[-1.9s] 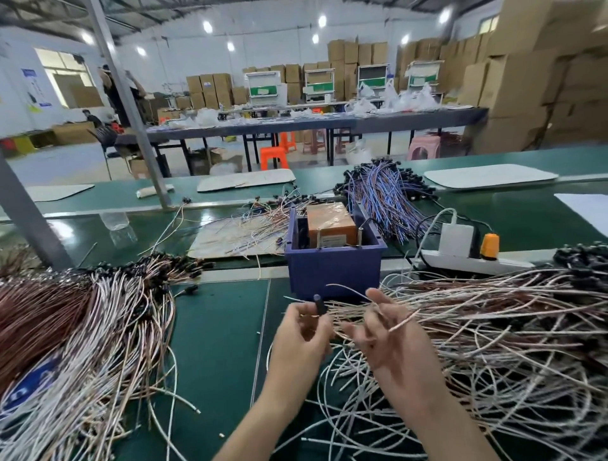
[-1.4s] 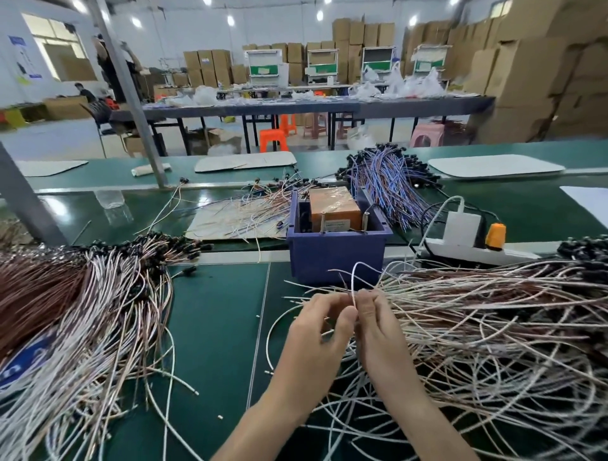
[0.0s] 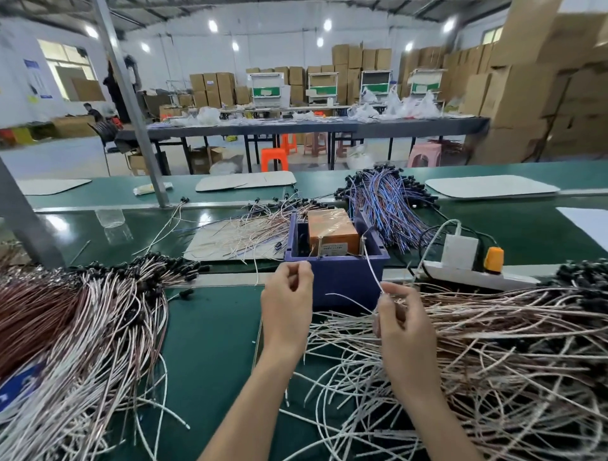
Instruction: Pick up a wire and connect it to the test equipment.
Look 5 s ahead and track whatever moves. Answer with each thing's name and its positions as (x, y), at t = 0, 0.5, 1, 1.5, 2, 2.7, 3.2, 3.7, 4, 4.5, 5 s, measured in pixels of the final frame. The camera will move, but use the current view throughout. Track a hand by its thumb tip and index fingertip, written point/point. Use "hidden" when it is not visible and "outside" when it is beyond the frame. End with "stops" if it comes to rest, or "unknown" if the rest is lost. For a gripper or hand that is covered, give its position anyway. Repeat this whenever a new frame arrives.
white and brown wire with bulb socket: (285, 309) (288, 316) (290, 315) (289, 316) (327, 299) (461, 253) (515, 253) hidden hidden hidden hidden
left hand: (305, 261)/(315, 272) (310, 263)/(319, 274) (312, 264)/(320, 274) (312, 264)/(320, 275) (332, 257)/(338, 268) (437, 248)/(465, 263) (404, 256)/(418, 256) (255, 290)/(269, 299) (167, 313)/(157, 322) (152, 327)/(152, 322) (157, 279)/(164, 289)
right hand: (381, 295)/(374, 288) (383, 304)/(377, 298) (380, 312)/(374, 304) (382, 311)/(374, 303) (407, 299)/(385, 291) (472, 208)/(457, 245) (512, 209)/(496, 240) (396, 275)/(394, 273) (357, 309)/(350, 291) (350, 351)/(339, 313) (353, 338)/(343, 303)

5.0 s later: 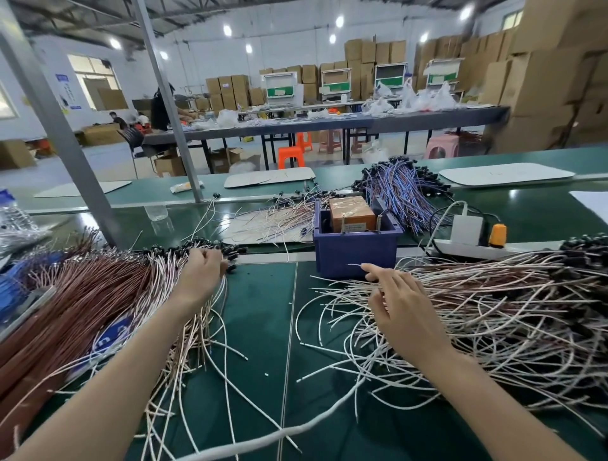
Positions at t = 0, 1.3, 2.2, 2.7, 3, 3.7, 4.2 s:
white and brown wire with bulb socket: (217, 280) (301, 306) (375, 270) (347, 260) (386, 265) (384, 259) (382, 258)
left hand: (215, 250)/(219, 259) (300, 305)/(298, 314) (335, 228)/(354, 234) (296, 220)/(313, 220) (312, 247)/(316, 276) (320, 253)/(337, 279) (323, 254)/(341, 279)
right hand: (373, 291)/(363, 265) (351, 284)/(340, 283) (396, 275)/(387, 261) (362, 263)/(347, 268) (384, 267)/(372, 262) (384, 253)/(383, 249) (383, 254)/(382, 250)

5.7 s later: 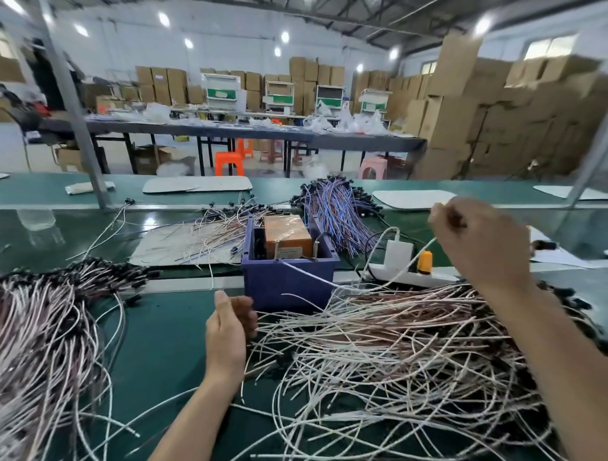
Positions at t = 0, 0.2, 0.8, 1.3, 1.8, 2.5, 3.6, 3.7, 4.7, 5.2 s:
white and brown wire with bulb socket: (432, 242) (408, 287) hidden hidden hidden hidden hidden hidden hidden hidden
white and brown wire with bulb socket: (195, 390) (195, 390) (195, 390) (254, 315) (266, 310) (308, 305) (324, 297) (324, 297) (395, 290) hidden
left hand: (219, 290)/(252, 305) (222, 290)/(254, 305) (215, 286)/(251, 310) (221, 285)/(247, 292) (270, 294)/(295, 297) (229, 292)/(250, 295) (263, 283)/(272, 289) (263, 283)/(272, 289) (206, 297)/(230, 300) (206, 297)/(230, 302)
right hand: (442, 201)/(447, 226) (407, 269)/(408, 278) (252, 351)/(252, 346) (280, 325)/(288, 336) (272, 322)/(259, 316) (308, 301)/(298, 309) (327, 287)/(315, 284) (328, 286)/(315, 284) (394, 276)/(397, 280) (282, 330)/(279, 310)

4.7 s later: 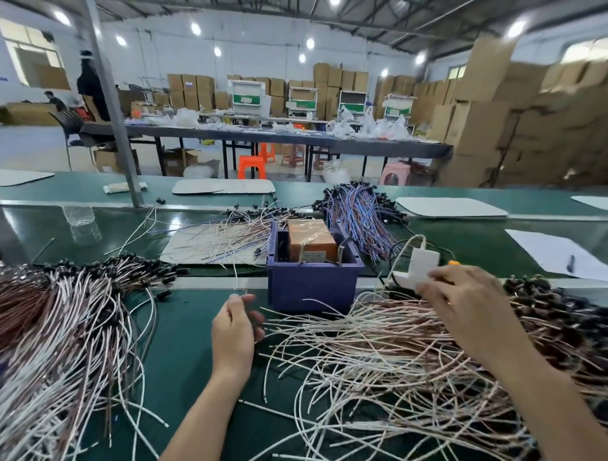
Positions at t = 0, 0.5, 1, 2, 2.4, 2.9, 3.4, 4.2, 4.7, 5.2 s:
white and brown wire with bulb socket: hidden hidden hidden (330, 309) (332, 300) (349, 302) (374, 305) (365, 302) (366, 304) (311, 341)
left hand: (232, 296)/(254, 300) (232, 296)/(255, 302) (152, 310)/(141, 304) (321, 309)/(316, 315) (313, 287)/(312, 281) (261, 264)/(283, 275) (284, 299)/(293, 320) (297, 309)/(307, 328) (301, 310)/(313, 325) (215, 294)/(233, 296)
right hand: (422, 284)/(424, 289) (306, 333)/(302, 313) (314, 329)/(306, 313) (358, 318)/(348, 298) (348, 309)/(328, 308) (361, 304)/(340, 297) (382, 308)/(364, 300) (372, 305)/(358, 297) (371, 306)/(359, 297) (327, 334)/(335, 360)

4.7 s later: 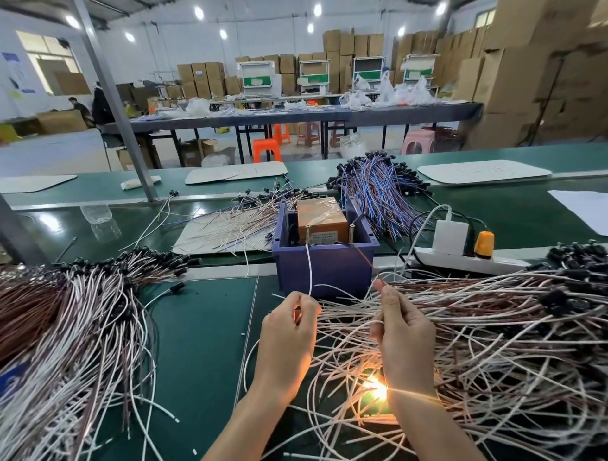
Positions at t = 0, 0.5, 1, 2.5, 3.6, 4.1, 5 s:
white and brown wire with bulb socket: (382, 287) (321, 331) hidden hidden hidden hidden hidden
white and brown wire with bulb socket: hidden hidden hidden (286, 143) (315, 310) (351, 298) (358, 301)
left hand: (310, 297)/(324, 313) (218, 286)/(236, 286) (272, 278)/(295, 310) (240, 45)/(245, 27) (288, 226)/(307, 236) (305, 300)/(285, 336) (230, 285)/(229, 269)
right hand: (387, 289)/(374, 280) (336, 324)/(348, 350) (520, 278)/(511, 265) (352, 222)/(271, 228) (326, 328)/(303, 334) (353, 277)/(338, 271) (366, 277)/(347, 271)

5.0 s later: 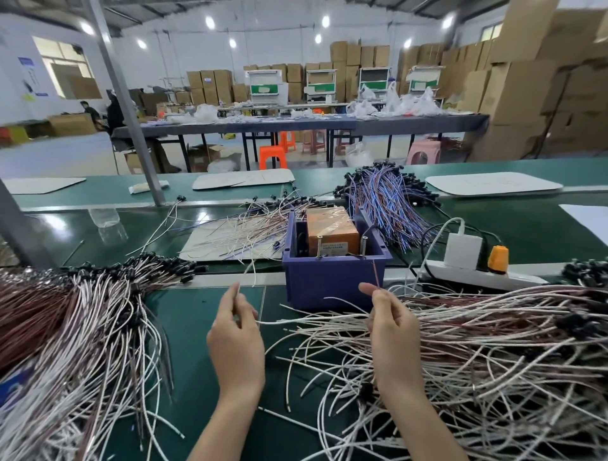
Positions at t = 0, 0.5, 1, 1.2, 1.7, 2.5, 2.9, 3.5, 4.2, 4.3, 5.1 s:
white and brown wire with bulb socket: (371, 316) (369, 315) (369, 314) (367, 315) (368, 316) (356, 323) (497, 261) hidden hidden hidden hidden
left hand: (240, 295)/(238, 278) (287, 277)/(286, 284) (294, 276)/(295, 282) (298, 276)/(295, 279) (296, 277)/(294, 280) (231, 290)/(250, 294) (230, 287)/(260, 294) (228, 289)/(263, 303) (211, 282)/(218, 303) (173, 290)/(168, 297) (162, 166)/(157, 156)
right hand: (379, 291)/(360, 284) (378, 288)/(373, 280) (376, 287)/(368, 276) (374, 288)/(366, 277) (374, 288)/(367, 278) (369, 295)/(342, 296) (549, 199)/(508, 211) (493, 307)/(491, 293) (368, 341)/(372, 301) (355, 349)/(364, 310) (368, 351)/(360, 326)

